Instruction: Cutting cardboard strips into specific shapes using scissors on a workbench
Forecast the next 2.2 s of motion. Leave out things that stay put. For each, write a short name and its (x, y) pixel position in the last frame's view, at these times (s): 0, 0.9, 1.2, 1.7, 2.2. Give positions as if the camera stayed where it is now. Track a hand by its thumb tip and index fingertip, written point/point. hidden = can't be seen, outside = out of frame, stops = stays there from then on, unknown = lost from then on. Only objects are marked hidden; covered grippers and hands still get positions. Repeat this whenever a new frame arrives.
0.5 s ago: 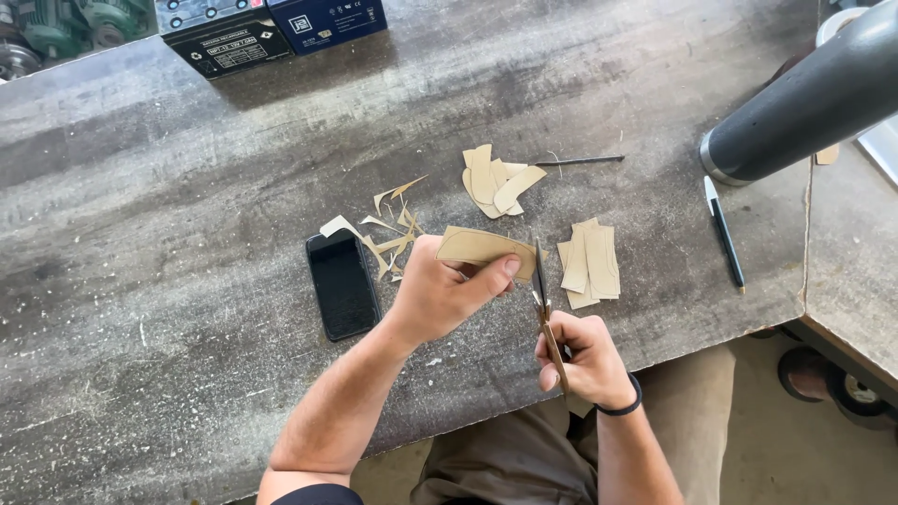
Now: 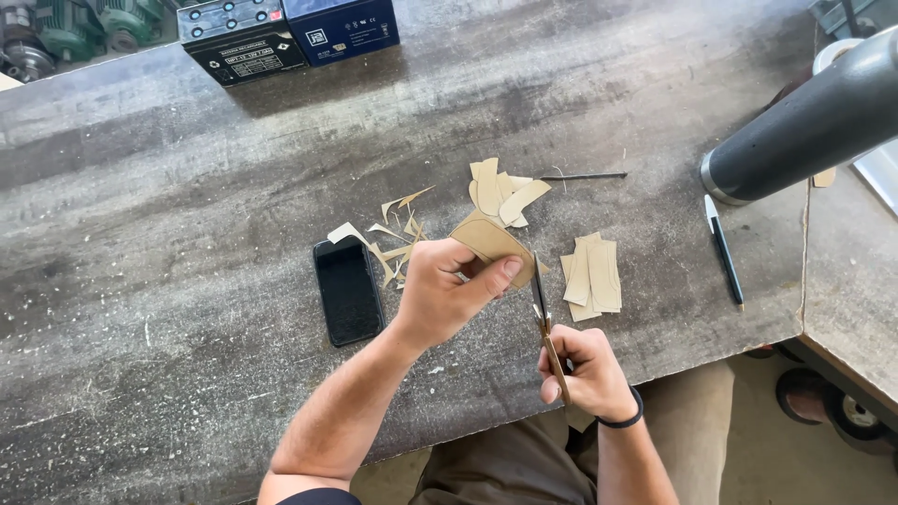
tan cardboard strip with drawn outline: (495, 248) (490, 254) (508, 268) (516, 272) (518, 274)
left hand: (518, 265)/(502, 285) (501, 262)/(493, 279) (518, 275)/(497, 295) (525, 279)/(488, 301) (527, 281)/(496, 303)

